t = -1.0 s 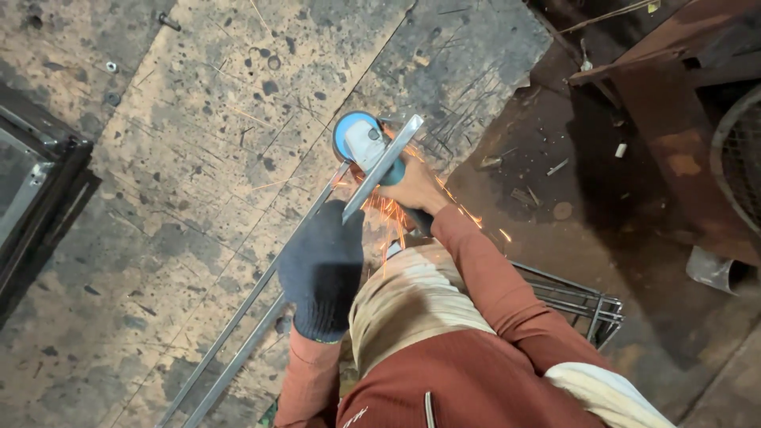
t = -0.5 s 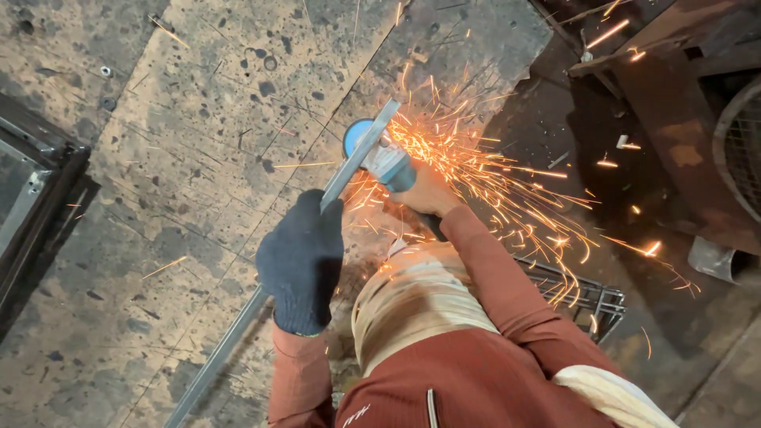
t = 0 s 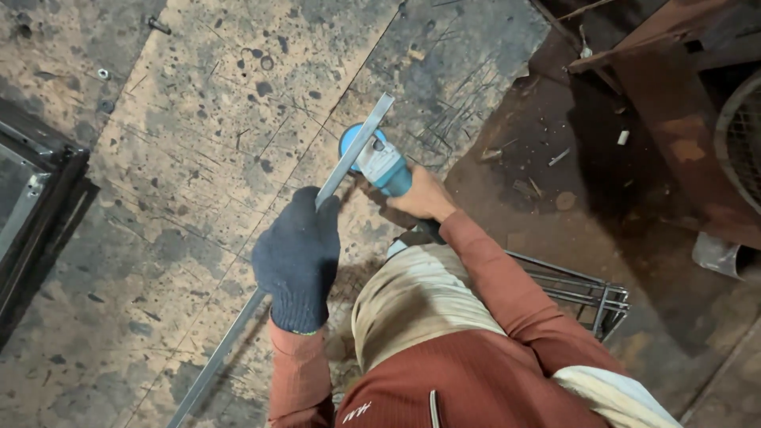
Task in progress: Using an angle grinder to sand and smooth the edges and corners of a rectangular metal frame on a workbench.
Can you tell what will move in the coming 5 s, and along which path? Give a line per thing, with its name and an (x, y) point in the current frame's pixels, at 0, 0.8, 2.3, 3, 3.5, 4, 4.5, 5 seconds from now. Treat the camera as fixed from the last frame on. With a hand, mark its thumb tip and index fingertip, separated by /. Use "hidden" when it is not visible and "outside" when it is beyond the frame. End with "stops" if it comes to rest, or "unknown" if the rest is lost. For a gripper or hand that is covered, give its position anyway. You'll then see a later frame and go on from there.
teal angle grinder with blue disc: (388, 170) (384, 170) (380, 164) (395, 182) (397, 189) (398, 188) (401, 175) (404, 177)
rectangular metal frame: (259, 296) (269, 295) (242, 296) (179, 276) (174, 275) stops
left hand: (334, 198)/(316, 196) (342, 206)/(326, 203) (314, 195)/(299, 194) (245, 167)/(231, 172) (242, 165)/(228, 169) stops
right hand: (388, 201)/(400, 172) (382, 198)/(395, 168) (381, 195)/(391, 167) (399, 213)/(403, 181) (394, 220)/(396, 168) (395, 222)/(396, 186) (403, 218)/(404, 176) (409, 213)/(405, 171)

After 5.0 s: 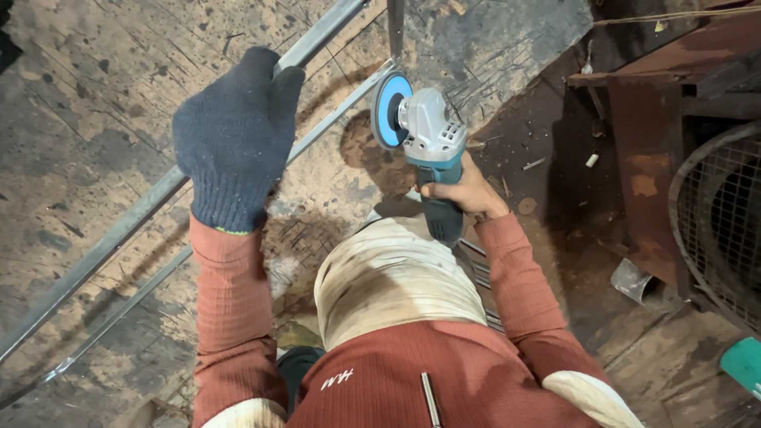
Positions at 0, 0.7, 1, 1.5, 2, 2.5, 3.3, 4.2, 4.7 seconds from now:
teal angle grinder with blue disc: (434, 152) (437, 152) (416, 148) (403, 141) (406, 138) (400, 140) (395, 137) (395, 139) (398, 130)
rectangular metal frame: (174, 181) (174, 181) (178, 183) (192, 202) (236, 228) (258, 249) (261, 247) (256, 240) (262, 241)
left hand: (297, 71)/(275, 72) (299, 72)/(277, 80) (306, 74)/(282, 80) (319, 102)/(295, 101) (361, 149)/(339, 149) (369, 168)/(356, 161) (373, 169)/(357, 160) (368, 160)/(350, 151) (374, 164)/(354, 152)
right hand: (428, 191)/(435, 147) (434, 192)/(428, 150) (412, 186)/(421, 152) (397, 174)/(415, 144) (395, 172)/(416, 141) (390, 173)/(411, 143) (385, 167)/(403, 141) (383, 170)/(398, 141) (384, 156)/(405, 131)

